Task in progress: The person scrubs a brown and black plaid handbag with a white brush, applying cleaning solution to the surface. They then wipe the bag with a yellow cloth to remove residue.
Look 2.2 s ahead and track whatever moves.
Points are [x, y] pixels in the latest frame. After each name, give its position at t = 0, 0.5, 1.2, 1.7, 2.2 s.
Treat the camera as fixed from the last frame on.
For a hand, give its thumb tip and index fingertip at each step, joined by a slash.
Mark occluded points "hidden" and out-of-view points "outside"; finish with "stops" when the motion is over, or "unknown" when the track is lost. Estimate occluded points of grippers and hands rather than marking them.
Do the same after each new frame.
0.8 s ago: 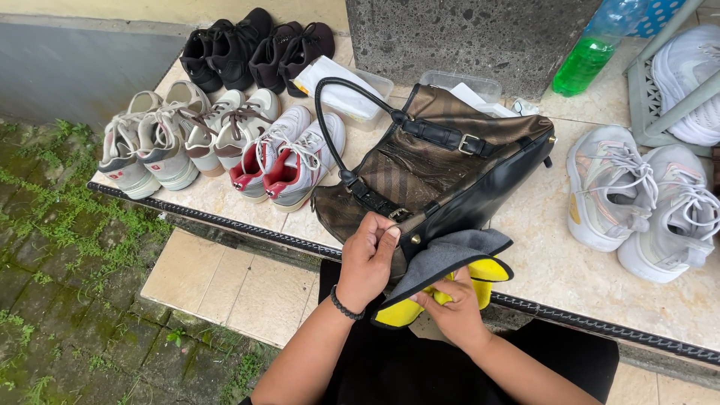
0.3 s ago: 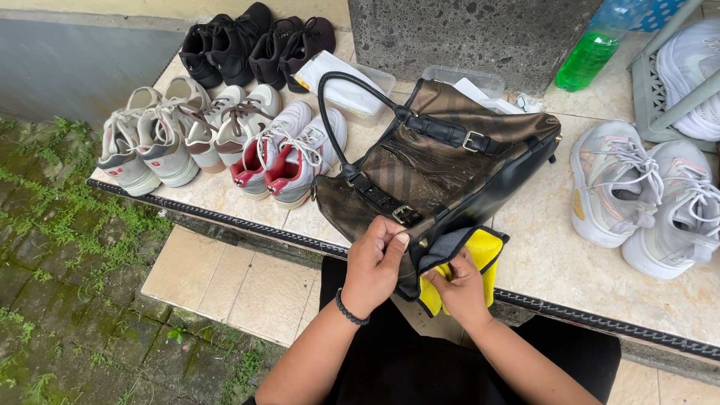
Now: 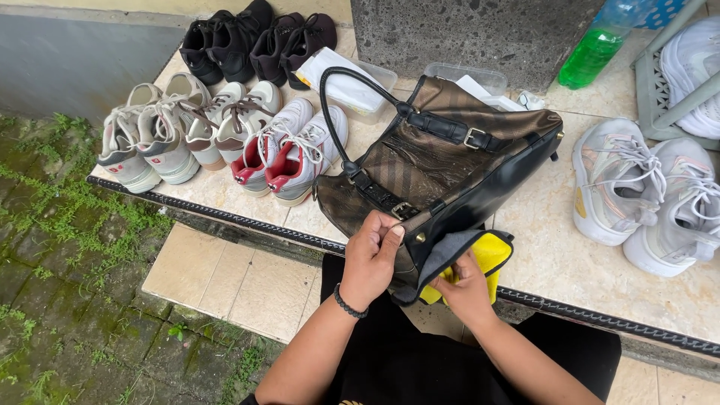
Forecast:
yellow and grey cloth: [461, 261] [466, 257] [450, 271] [471, 247] [487, 189]
left hand: [397, 225]/[398, 230] [393, 221]/[397, 227] [391, 218]/[395, 223] [398, 234]/[402, 239] [407, 252]/[414, 255]
right hand: [425, 274]/[429, 255] [431, 269]/[434, 259] [427, 280]/[425, 267] [486, 206]/[487, 201] [469, 209]/[468, 190]

